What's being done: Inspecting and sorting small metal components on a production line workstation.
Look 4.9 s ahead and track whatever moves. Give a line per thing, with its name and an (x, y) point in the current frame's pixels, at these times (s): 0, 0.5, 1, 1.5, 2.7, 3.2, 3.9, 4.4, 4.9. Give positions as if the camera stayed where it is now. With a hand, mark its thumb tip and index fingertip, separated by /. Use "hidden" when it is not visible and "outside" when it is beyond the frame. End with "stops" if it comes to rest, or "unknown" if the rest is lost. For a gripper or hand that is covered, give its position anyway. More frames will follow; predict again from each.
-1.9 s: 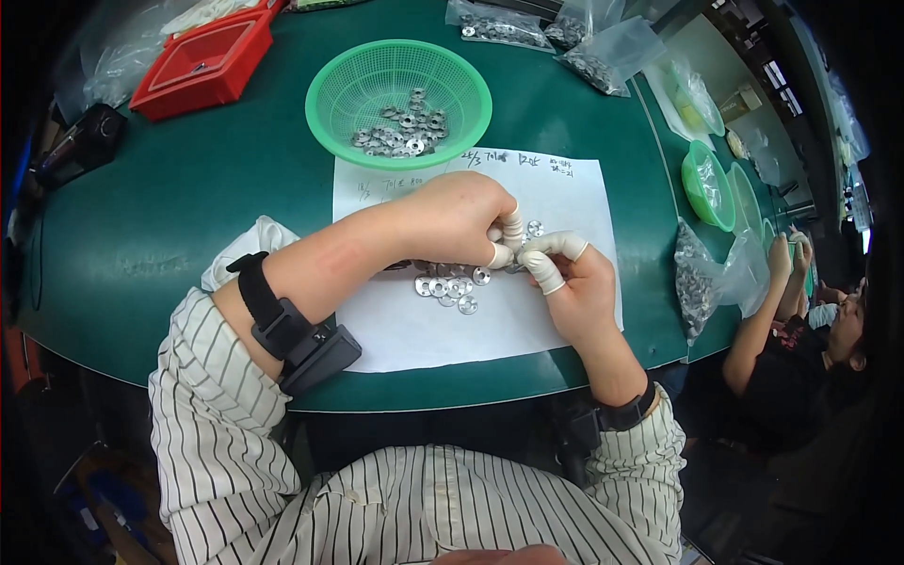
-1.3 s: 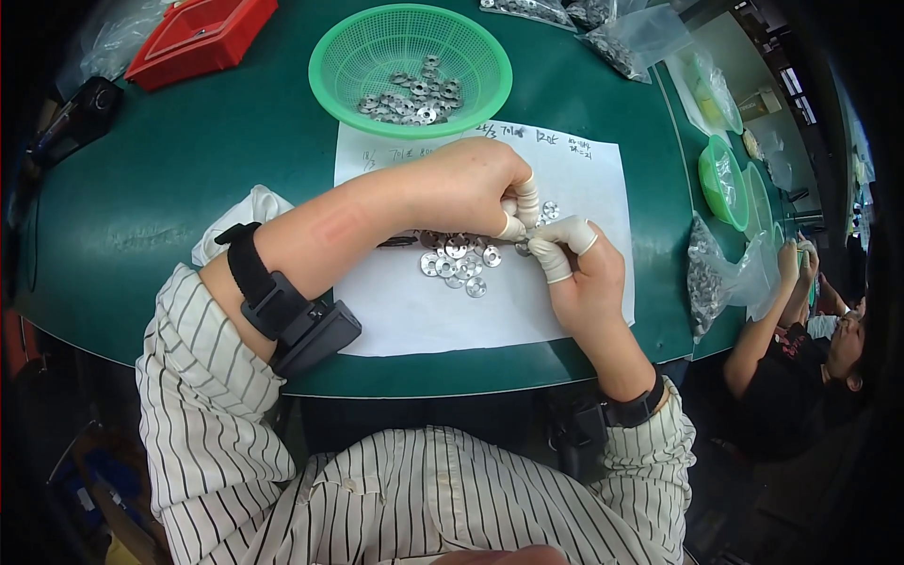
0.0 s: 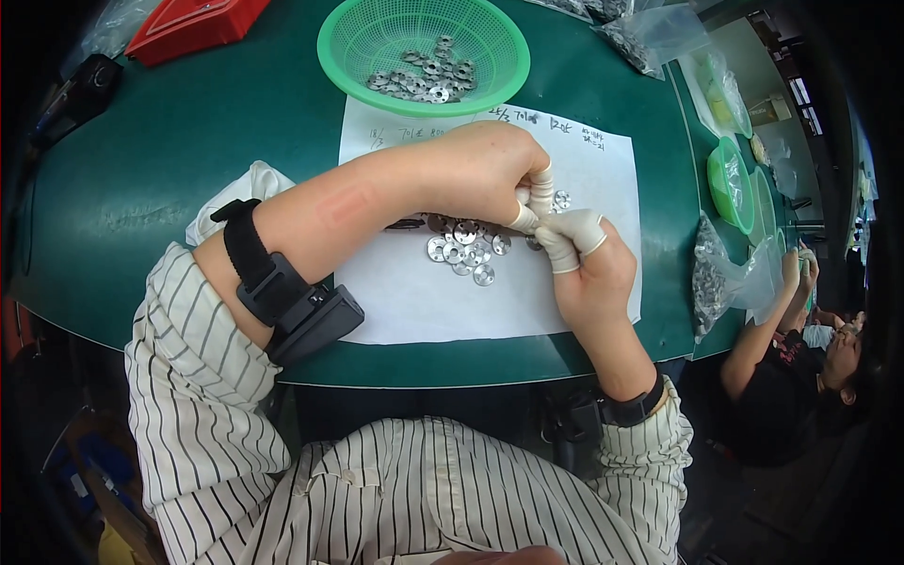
thin pointed metal tool: hidden (559, 224) hidden hidden (542, 210) hidden hidden hidden hidden
left hand: (527, 231)/(524, 208) (527, 232)/(525, 210) (530, 227)/(529, 207) (534, 220)/(537, 202) (512, 242)/(518, 230) (511, 234)/(518, 218) (507, 231)/(512, 215) (512, 236)/(513, 219) (520, 239)/(515, 217)
right hand: (545, 223)/(551, 222) (558, 223)/(561, 219) (548, 227)/(550, 219) (536, 233)/(543, 228) (551, 215)/(550, 208) (539, 233)/(545, 225) (534, 240)/(542, 233) (552, 223)/(556, 213) (540, 231)/(549, 226)

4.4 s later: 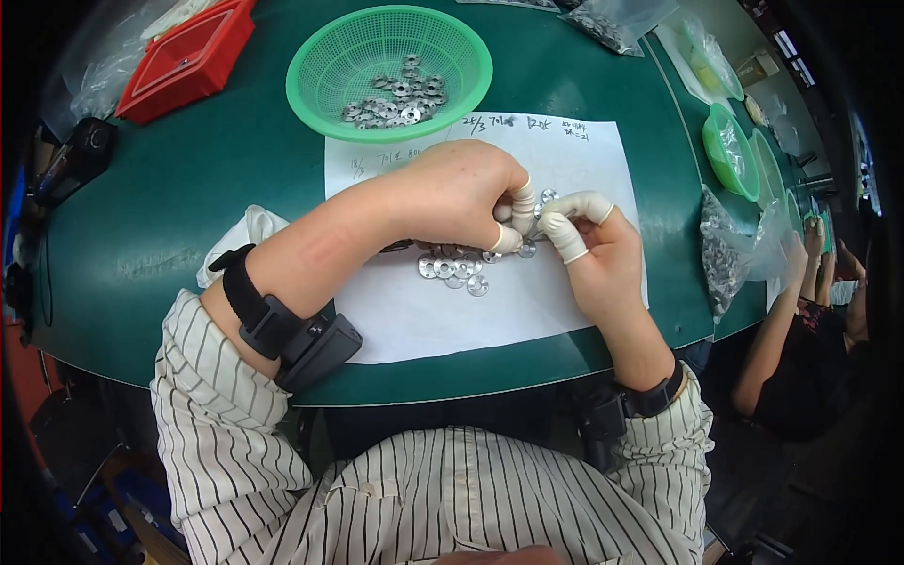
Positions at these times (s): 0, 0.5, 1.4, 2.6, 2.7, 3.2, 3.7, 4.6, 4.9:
left hand: (505, 242)/(504, 225) (512, 244)/(506, 222) (520, 241)/(511, 218) (515, 238)/(510, 218) (517, 228)/(507, 211) (506, 243)/(500, 218) (511, 245)/(512, 225) (515, 238)/(512, 220) (519, 232)/(515, 218)
right hand: (544, 224)/(546, 213) (532, 233)/(539, 227) (540, 237)/(543, 228) (566, 196)/(566, 197) (567, 194)/(567, 195) (543, 208)/(542, 200) (544, 225)/(547, 218) stops

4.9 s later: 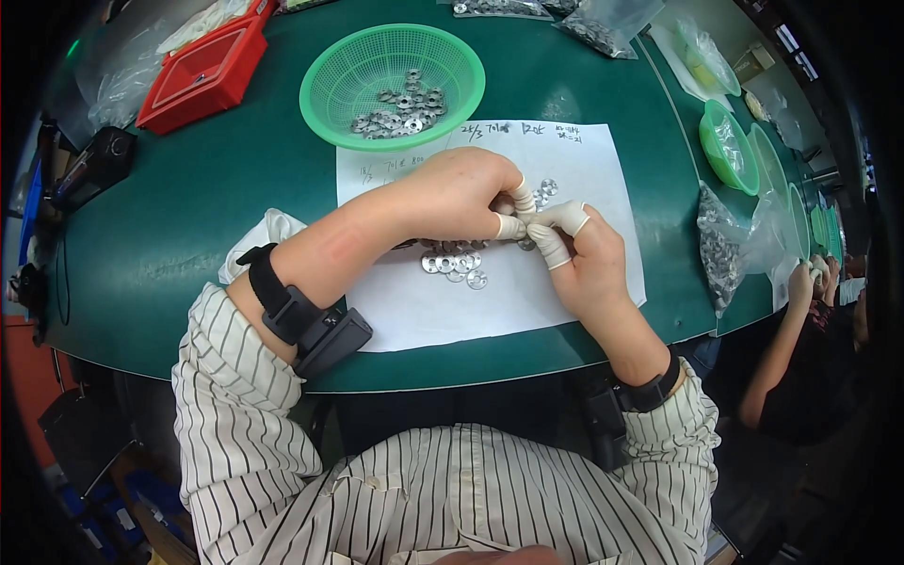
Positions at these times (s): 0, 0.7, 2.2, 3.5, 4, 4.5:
thin pointed metal tool: hidden hidden hidden (547, 185) (534, 177) (553, 168)
left hand: (515, 231)/(512, 218) (517, 234)/(515, 218) (506, 218)/(514, 212) (509, 243)/(510, 223) (493, 237)/(495, 218) (492, 190)/(489, 176)
right hand: (534, 227)/(537, 221) (538, 236)/(539, 229) (535, 219)/(534, 212) (557, 179)/(554, 175) (541, 168)/(542, 166) (566, 149)/(564, 153)

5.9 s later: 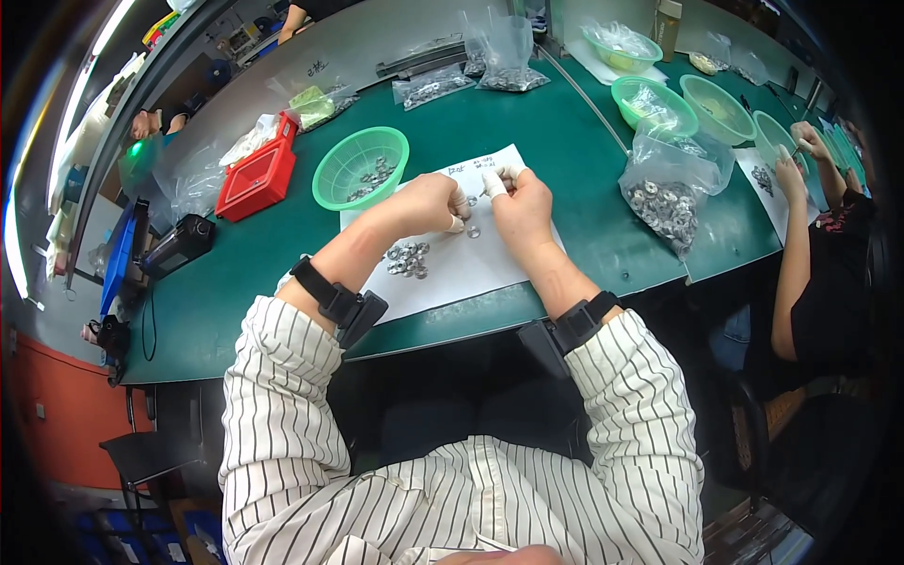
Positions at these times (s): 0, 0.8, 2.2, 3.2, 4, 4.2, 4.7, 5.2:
thin pointed metal tool: hidden (483, 191) (487, 193) (494, 203) (493, 206) (493, 207) (492, 205) (493, 198)
small bunch of silver washers: (468, 209) (475, 232) hidden hidden hidden hidden hidden hidden
left hand: (457, 230)/(458, 215) (468, 244)/(475, 228) (429, 179)/(423, 168) (447, 270)/(451, 248) (458, 259)/(457, 245) stops

